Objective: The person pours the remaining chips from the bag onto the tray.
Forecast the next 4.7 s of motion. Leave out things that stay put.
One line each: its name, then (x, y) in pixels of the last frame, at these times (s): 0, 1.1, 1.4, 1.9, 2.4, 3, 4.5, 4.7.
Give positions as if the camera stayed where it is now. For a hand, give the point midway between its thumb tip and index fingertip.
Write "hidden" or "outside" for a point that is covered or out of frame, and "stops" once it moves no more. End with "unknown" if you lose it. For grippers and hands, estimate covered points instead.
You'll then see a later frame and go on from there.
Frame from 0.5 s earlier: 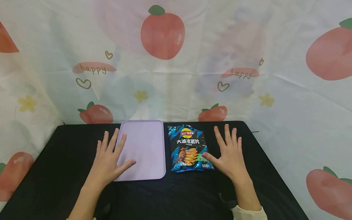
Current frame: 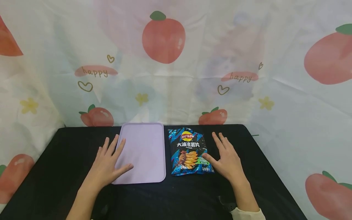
blue and black chip bag: (189, 152) (188, 152) (189, 154) (181, 145) (170, 140) (159, 137) (161, 133) (162, 133)
left hand: (136, 152) (127, 168) stops
right hand: (214, 143) (211, 148) (211, 149) (207, 138) (193, 129) (172, 123) (161, 115) (162, 114)

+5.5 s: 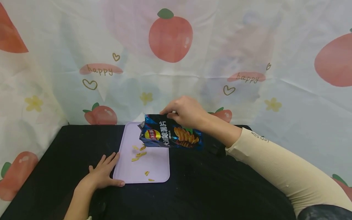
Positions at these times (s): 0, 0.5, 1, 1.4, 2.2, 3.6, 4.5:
blue and black chip bag: (169, 132) (174, 133) (181, 135) (187, 136) (194, 136) (190, 134) (210, 147)
lavender plastic tray: (144, 152) (144, 152) (151, 152) (161, 154) stops
right hand: (170, 115) (171, 115) (180, 118) (187, 120) (189, 119) (188, 119) (236, 139)

